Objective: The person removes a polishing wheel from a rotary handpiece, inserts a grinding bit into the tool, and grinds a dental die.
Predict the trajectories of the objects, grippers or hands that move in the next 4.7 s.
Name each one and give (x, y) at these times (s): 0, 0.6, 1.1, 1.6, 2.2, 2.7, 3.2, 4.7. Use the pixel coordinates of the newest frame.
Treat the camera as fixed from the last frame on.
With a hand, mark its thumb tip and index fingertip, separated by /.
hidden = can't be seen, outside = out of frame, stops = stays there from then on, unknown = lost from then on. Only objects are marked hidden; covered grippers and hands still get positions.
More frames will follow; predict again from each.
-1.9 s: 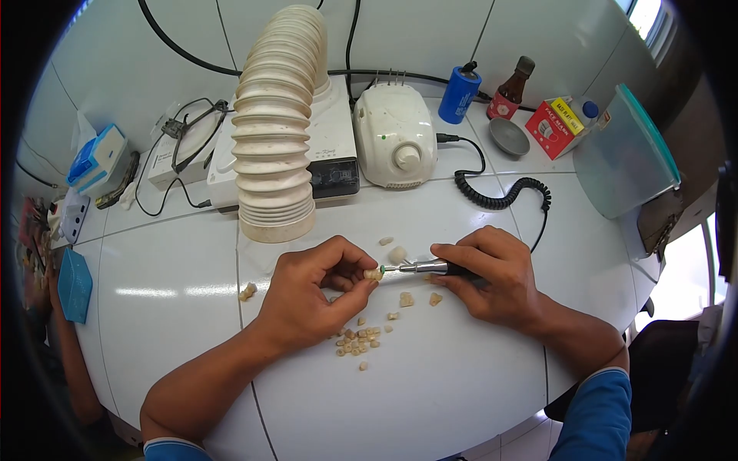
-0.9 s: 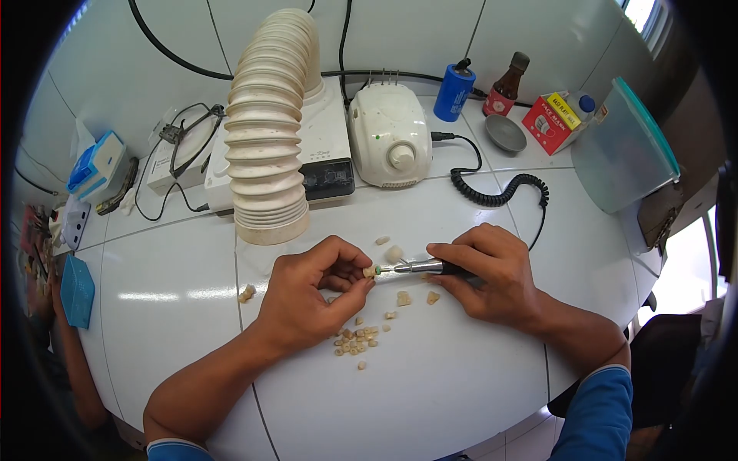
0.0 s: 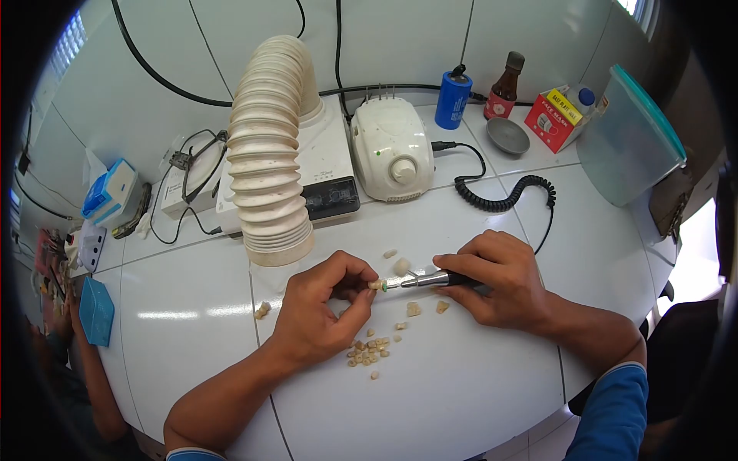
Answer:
left hand: (369, 293)/(367, 280) (374, 294)/(368, 281) (377, 297)/(368, 283) (375, 298)/(369, 286) (377, 299)/(369, 286) (379, 299)/(369, 286) (377, 299)/(368, 289) (376, 305)/(365, 296)

